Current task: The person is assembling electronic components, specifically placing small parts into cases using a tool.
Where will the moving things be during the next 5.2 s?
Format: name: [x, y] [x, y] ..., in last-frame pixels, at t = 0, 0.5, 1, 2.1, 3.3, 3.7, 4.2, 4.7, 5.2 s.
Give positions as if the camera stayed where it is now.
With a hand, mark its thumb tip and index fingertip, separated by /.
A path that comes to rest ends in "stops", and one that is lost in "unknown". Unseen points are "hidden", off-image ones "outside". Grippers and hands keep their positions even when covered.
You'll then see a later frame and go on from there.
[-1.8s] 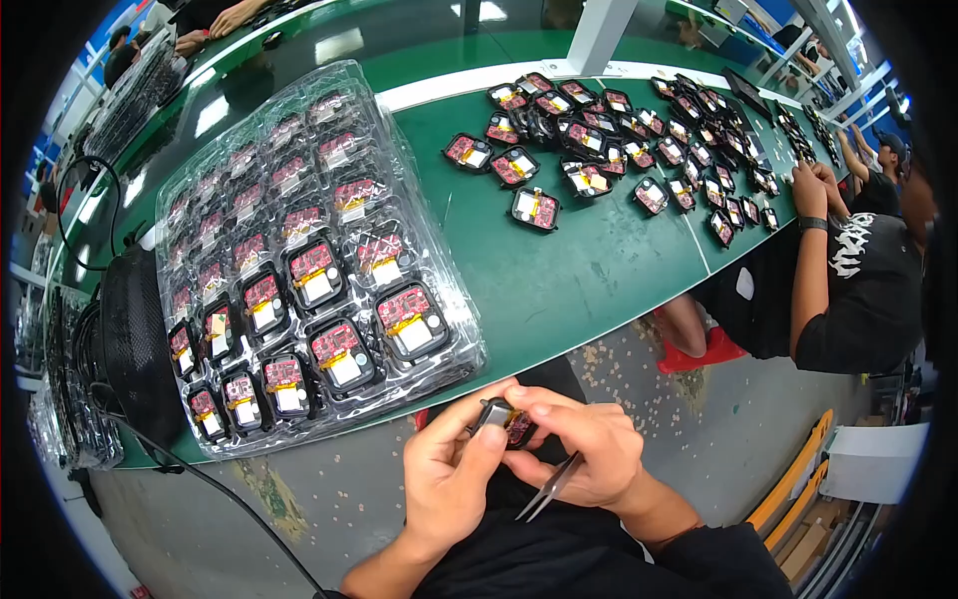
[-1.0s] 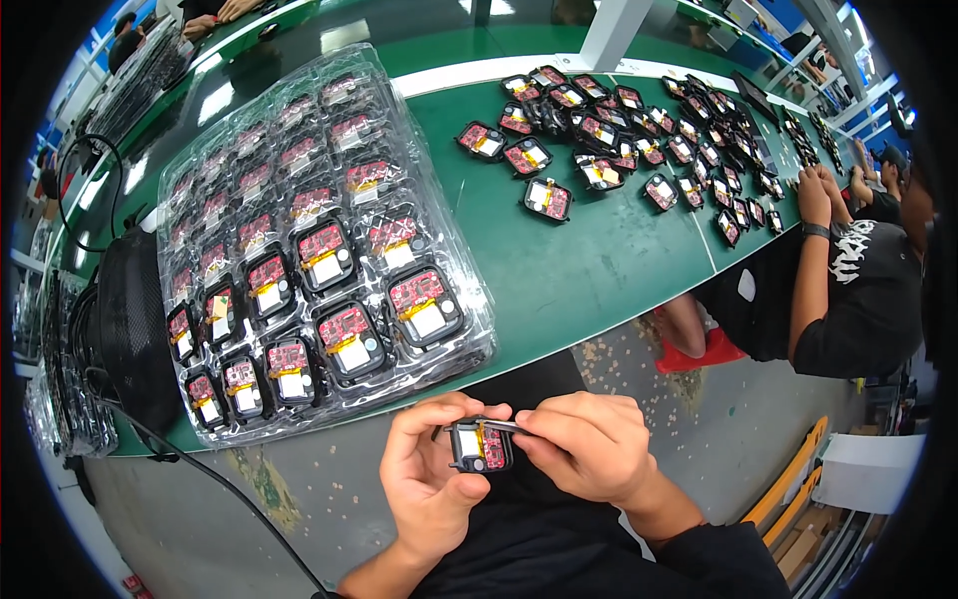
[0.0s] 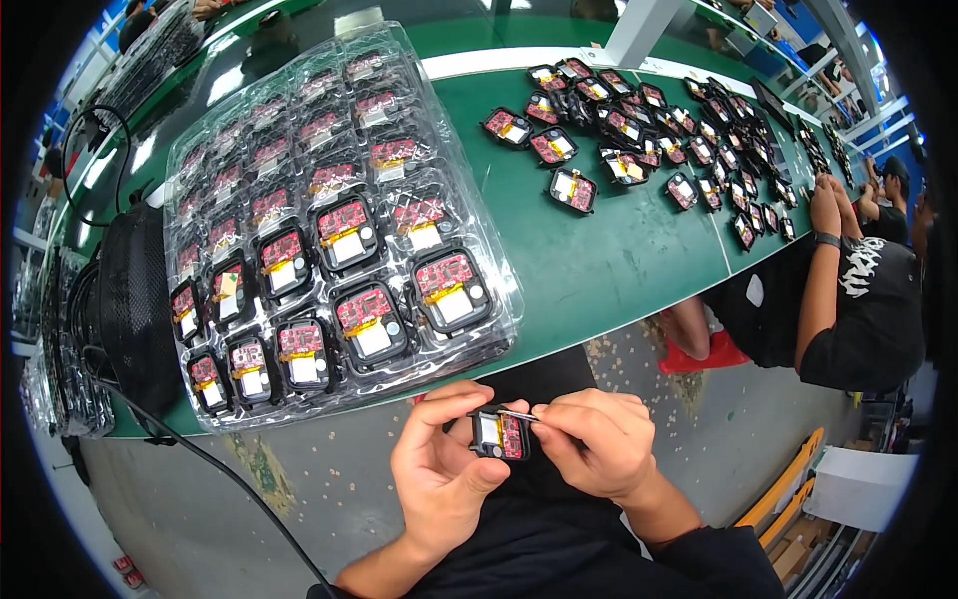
metal tweezers: [530, 419] [527, 418] [526, 420] [594, 261] [608, 293] [608, 298] [610, 294] [613, 293] [609, 460]
black case with red circuit board: [500, 434] [496, 433] [501, 433] [424, 195] [418, 205] stops
black case with red circuit board: [572, 189] [572, 189] [572, 189] [572, 189] [574, 255] [573, 264] [569, 267] [575, 268] [542, 449]
left hand: [499, 473]/[471, 389] [505, 474]/[472, 395] [512, 475]/[476, 397] [419, 247]/[424, 214] [324, 235]/[341, 189] [272, 296]/[283, 264] [268, 300]/[288, 266] [281, 293]/[293, 263] [552, 505]/[494, 379]
right hand: [533, 422]/[542, 412] [531, 423]/[539, 408] [532, 422]/[538, 414] [582, 261]/[591, 244] [564, 281]/[582, 250] [567, 292]/[587, 254] [565, 296]/[583, 259] [571, 298]/[590, 257] [524, 502]/[571, 429]

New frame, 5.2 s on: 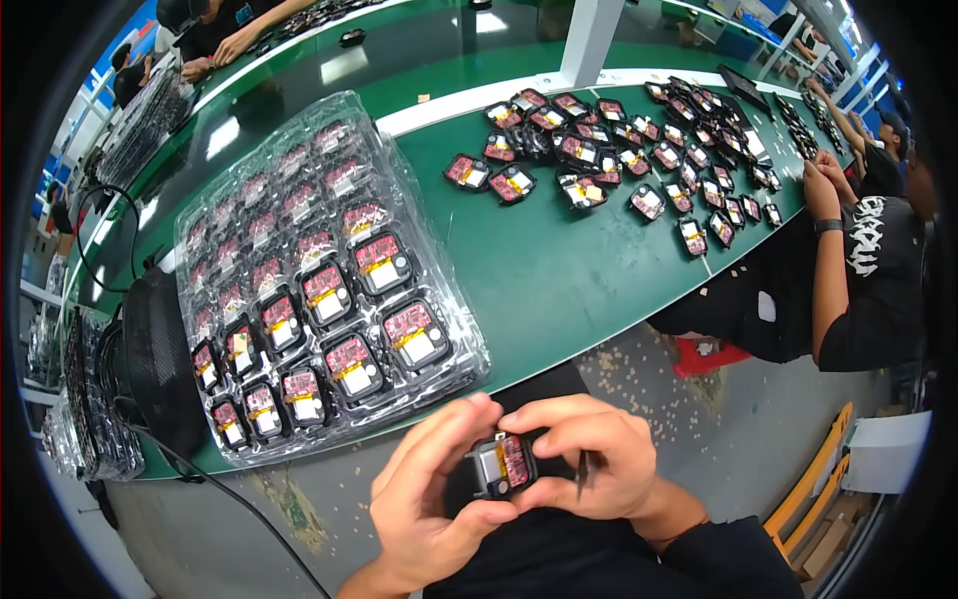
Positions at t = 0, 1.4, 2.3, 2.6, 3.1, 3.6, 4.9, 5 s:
metal tweezers: [581, 473] [511, 442] [546, 279] [547, 288] [539, 294] stops
black case with red circuit board: [503, 464] [473, 461] [171, 343] [201, 310] stops
left hand: [521, 514]/[466, 406] [484, 501]/[462, 416] [177, 351]/[156, 329] [203, 327]/[200, 317] [211, 335]/[205, 312] stops
right hand: [505, 513]/[540, 446] [517, 443]/[521, 433] [547, 293]/[551, 277] [545, 298]/[549, 279] [538, 303]/[544, 284] stops

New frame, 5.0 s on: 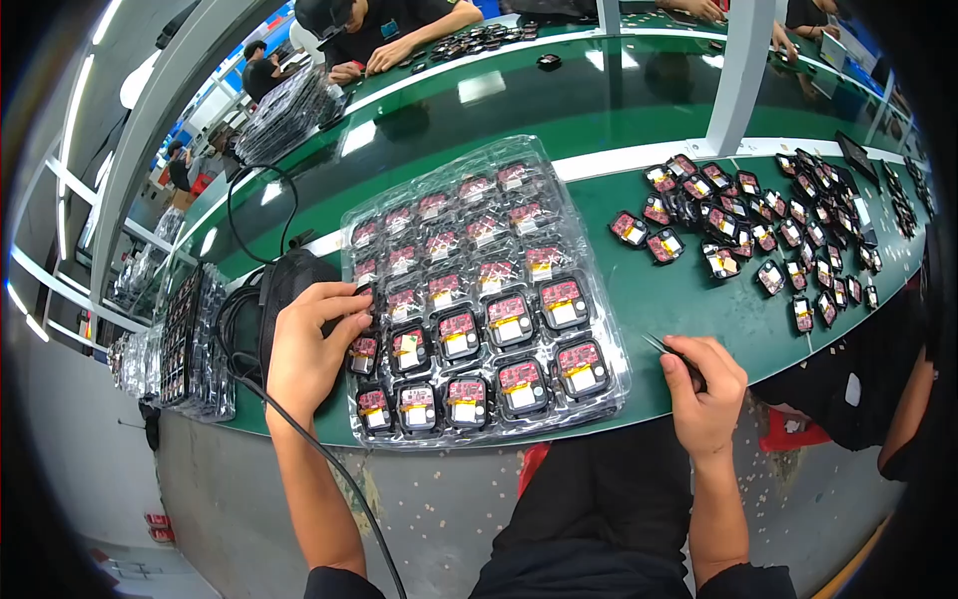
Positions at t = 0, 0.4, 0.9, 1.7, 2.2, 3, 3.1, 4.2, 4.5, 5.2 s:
left hand: [362, 322]/[362, 299] [362, 323]/[365, 302] [365, 318]/[366, 297] [364, 316]/[370, 298] [363, 322]/[373, 296] [371, 339]/[353, 304] [382, 347]/[361, 308] [363, 298]/[358, 279] [371, 298]/[348, 271] [366, 287]/[355, 279]

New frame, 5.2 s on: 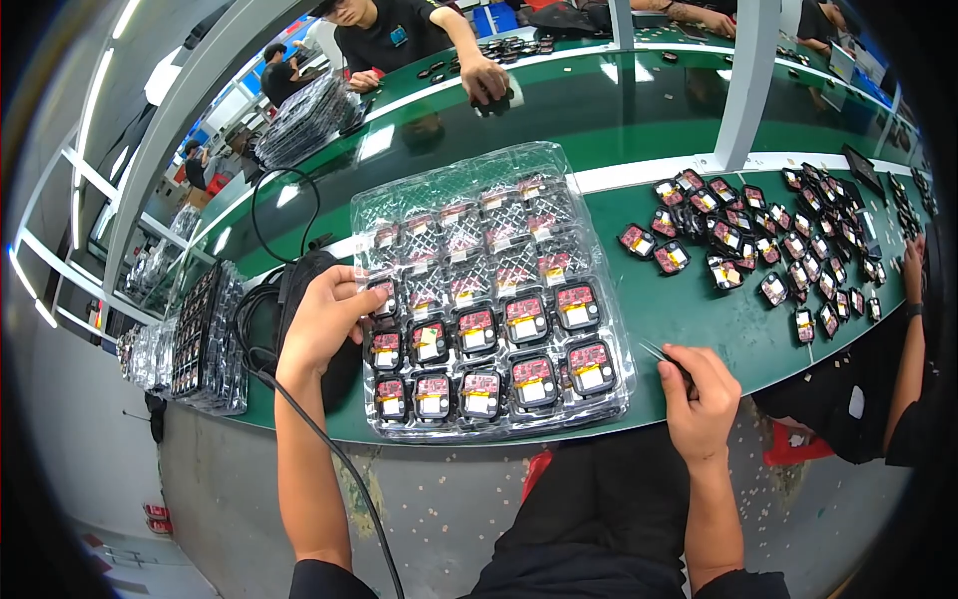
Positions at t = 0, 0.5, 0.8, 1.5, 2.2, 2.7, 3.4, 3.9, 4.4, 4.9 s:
left hand: [385, 289]/[373, 281] [382, 292]/[367, 280] [380, 291]/[367, 276] [384, 308]/[370, 255] [389, 295]/[372, 283] [391, 291]/[367, 286] [393, 294]/[382, 278] [391, 290]/[375, 279] [392, 295]/[376, 286] [393, 297]/[378, 287]

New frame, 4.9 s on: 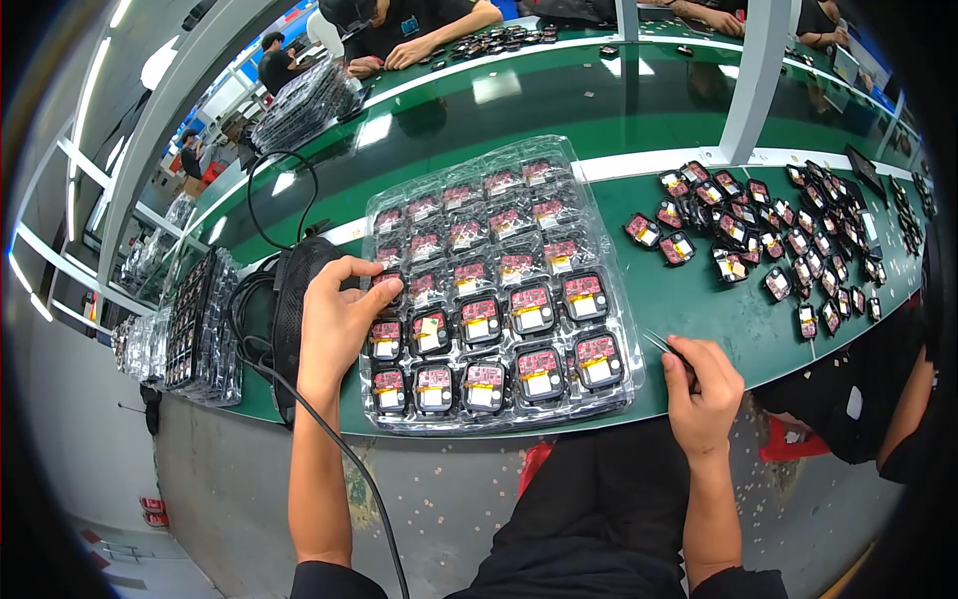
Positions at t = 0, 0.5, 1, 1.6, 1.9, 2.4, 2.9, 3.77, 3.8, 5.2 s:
metal tweezers: [669, 349] [669, 349] [669, 349] [668, 349] [660, 349] [693, 358] [727, 366] [627, 473] [625, 470] [618, 476]
black case with red board and beige sticker: [729, 265] [729, 265] [729, 265] [729, 265] [729, 265] [720, 265] [710, 329] [602, 468] [600, 466] [604, 479]
left hand: [392, 284]/[377, 273] [381, 278]/[376, 272] [374, 268]/[375, 271] [375, 267]/[367, 256] [370, 269]/[363, 261] [385, 335]/[355, 304] [616, 553]/[615, 525] [610, 520]/[574, 447] [606, 519]/[572, 446] [606, 519]/[594, 455]
right hand: [669, 352]/[674, 340] [668, 352]/[673, 340] [668, 352]/[673, 342] [669, 352]/[674, 341] [661, 354]/[667, 341] [709, 287]/[729, 261] [695, 364]/[729, 313] [621, 487]/[637, 458] [622, 479]/[638, 454] [623, 481]/[636, 466]

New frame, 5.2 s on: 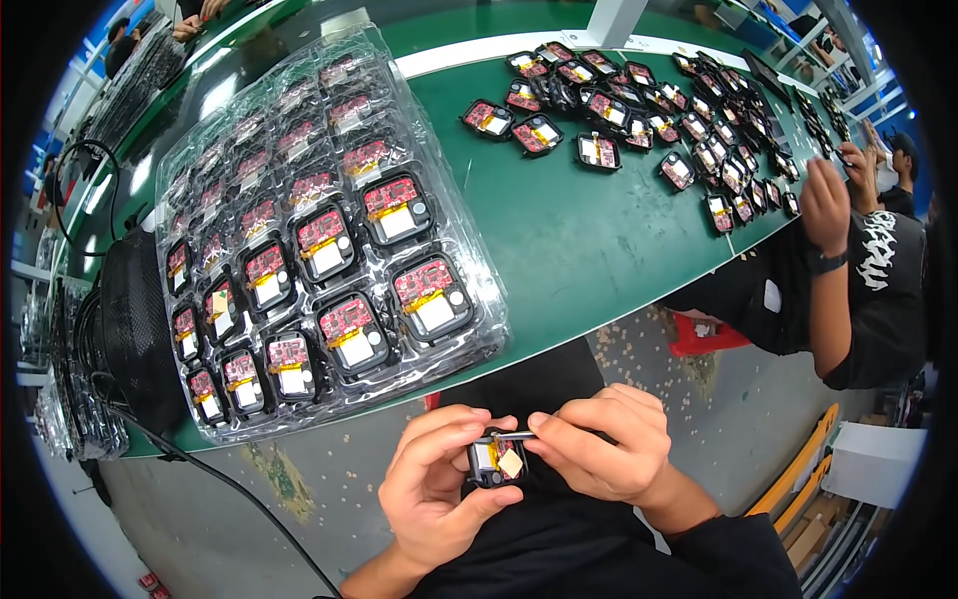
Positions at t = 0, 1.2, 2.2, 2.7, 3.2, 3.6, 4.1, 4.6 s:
metal tweezers: [519, 436] [515, 427] [602, 230] [597, 234] [589, 234] [591, 234] [642, 211] [622, 446]
black case with red board and beige sticker: [497, 460] [493, 450] [204, 264] [208, 230] [213, 232] [219, 229] [205, 234] [205, 234]
black case with red circuit board: [677, 171] [677, 171] [677, 171] [677, 171] [677, 171] [677, 171] [658, 183] [555, 404]
left hand: [522, 494]/[478, 422] [515, 481]/[474, 408] [226, 251]/[206, 239] [210, 290]/[210, 226] [202, 263]/[207, 242] [201, 263]/[211, 243] [518, 483]/[526, 481] [535, 476]/[486, 395]
right hand: [529, 439]/[539, 421] [522, 432]/[528, 414] [601, 242]/[603, 231] [599, 239]/[597, 231] [588, 247]/[590, 235] [595, 244]/[595, 231] [630, 220]/[655, 200] [545, 445]/[610, 401]

